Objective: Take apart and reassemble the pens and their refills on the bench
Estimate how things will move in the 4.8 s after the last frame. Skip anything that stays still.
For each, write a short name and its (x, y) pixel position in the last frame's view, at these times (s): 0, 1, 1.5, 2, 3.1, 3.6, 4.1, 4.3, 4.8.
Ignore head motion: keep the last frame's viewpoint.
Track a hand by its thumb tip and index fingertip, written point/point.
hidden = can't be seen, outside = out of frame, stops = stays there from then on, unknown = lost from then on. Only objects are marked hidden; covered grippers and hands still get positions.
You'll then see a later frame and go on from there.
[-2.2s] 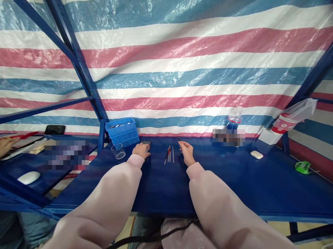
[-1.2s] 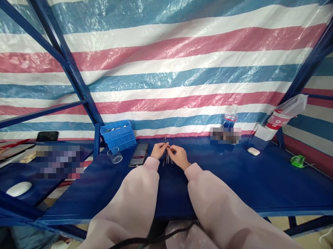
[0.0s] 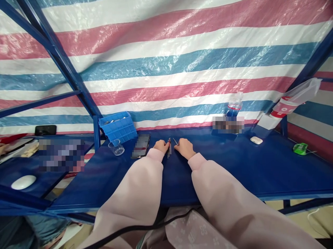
blue-grey pen: (175, 142) (166, 142) (169, 141) (169, 140) (167, 140) (168, 151) stops
left hand: (169, 143)/(166, 148) (162, 133)/(164, 136) (161, 141)/(158, 143) (152, 145)/(151, 142) (169, 139)/(169, 142) (168, 144)/(166, 148) stops
right hand: (177, 146)/(179, 146) (171, 147)/(172, 147) (172, 144)/(173, 145) (172, 144)/(173, 145) (170, 144)/(172, 144) (172, 145)/(174, 144) (174, 143)/(175, 143) stops

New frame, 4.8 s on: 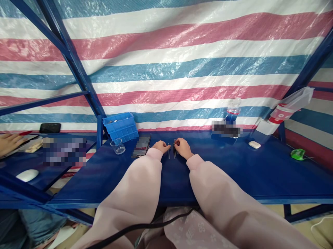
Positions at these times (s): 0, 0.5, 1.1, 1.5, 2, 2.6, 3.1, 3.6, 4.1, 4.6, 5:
black pen: hidden hidden hidden (173, 149) (173, 149) (173, 149) (173, 149) (174, 145) (170, 139) (168, 140) (172, 138)
left hand: (170, 147)/(166, 150) (169, 146)/(166, 150) (169, 146)/(166, 150) (169, 146)/(166, 150) (169, 147)/(166, 150) (169, 147)/(167, 149) (169, 146)/(166, 149) (168, 143)/(166, 147) (165, 137)/(164, 139) (163, 137)/(163, 139) (154, 141)/(155, 142)

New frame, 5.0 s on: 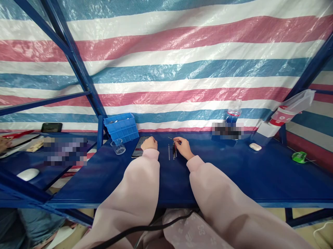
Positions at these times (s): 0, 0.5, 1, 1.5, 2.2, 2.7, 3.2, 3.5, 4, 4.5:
red pen: (175, 151) (175, 151) hidden hidden hidden hidden hidden (173, 142) (169, 142) (171, 140)
black pen: (172, 139) (174, 139) (169, 142) (167, 146) (169, 152) stops
left hand: (154, 142)/(155, 142) (155, 145)/(155, 144) (168, 140)/(168, 144) (163, 139)/(164, 143) (168, 146)/(165, 149) (168, 146)/(165, 148) (168, 146)/(165, 147) (167, 138)/(165, 142) (165, 135)/(166, 138) (154, 143)/(152, 143)
right hand: (176, 141)/(173, 140) (176, 140)/(174, 139) (171, 143)/(169, 141) (170, 141)/(170, 141) (176, 145)/(177, 145) (177, 147)/(179, 147) (177, 146)/(179, 147) (174, 145)/(175, 146) stops

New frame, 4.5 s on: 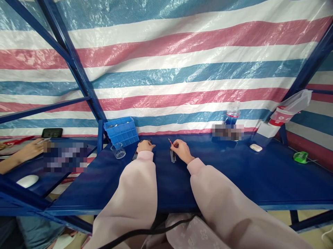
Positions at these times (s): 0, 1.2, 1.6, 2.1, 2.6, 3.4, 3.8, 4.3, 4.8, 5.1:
red pen: (171, 143) (169, 144) (165, 151) (166, 152) (168, 155) stops
left hand: (155, 146)/(152, 147) (171, 147)/(169, 152) (166, 151)/(165, 154) (167, 153)/(164, 156) (168, 153)/(164, 155) (168, 147)/(165, 152) (168, 142)/(166, 145) (161, 140)/(160, 144) (155, 149)/(155, 149) (154, 150)/(154, 149)

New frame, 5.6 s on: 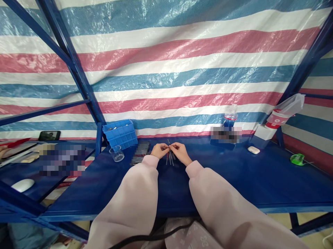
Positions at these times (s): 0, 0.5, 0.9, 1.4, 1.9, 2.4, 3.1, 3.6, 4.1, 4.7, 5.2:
blue-grey pen: (169, 145) (169, 145) (169, 149) (170, 156) stops
left hand: (170, 149)/(169, 150) (171, 150)/(170, 152) (168, 151)/(167, 153) (165, 151)/(163, 153) stops
right hand: (170, 146)/(170, 148) (170, 146)/(169, 148) (172, 149)/(171, 151) (171, 151)/(171, 151) (170, 153)/(171, 153) (172, 153)/(171, 153) (175, 153)/(175, 151) (175, 154)/(175, 151) (176, 154)/(176, 151) (176, 151)/(176, 150) (175, 150)/(174, 149)

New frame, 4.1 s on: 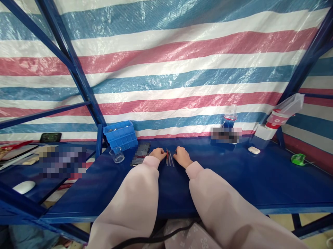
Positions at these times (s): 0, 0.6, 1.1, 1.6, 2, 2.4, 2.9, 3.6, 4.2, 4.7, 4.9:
thin pen refill: hidden hidden hidden hidden hidden hidden (174, 146) (174, 146) (171, 145) (165, 150) (167, 150)
left hand: (166, 154)/(164, 156) (166, 154)/(164, 156) (166, 154)/(164, 156) (166, 154)/(164, 156) (166, 154)/(164, 156) (159, 148)/(158, 150) unknown
right hand: (176, 154)/(176, 152) (177, 152)/(176, 151) (175, 151)/(175, 149) (175, 150)/(175, 150) (175, 149)/(175, 151) (175, 150)/(174, 149) (176, 147)/(175, 147) (175, 148)/(174, 147) (174, 147)/(172, 146) (170, 150)/(166, 151) (173, 152)/(169, 152)

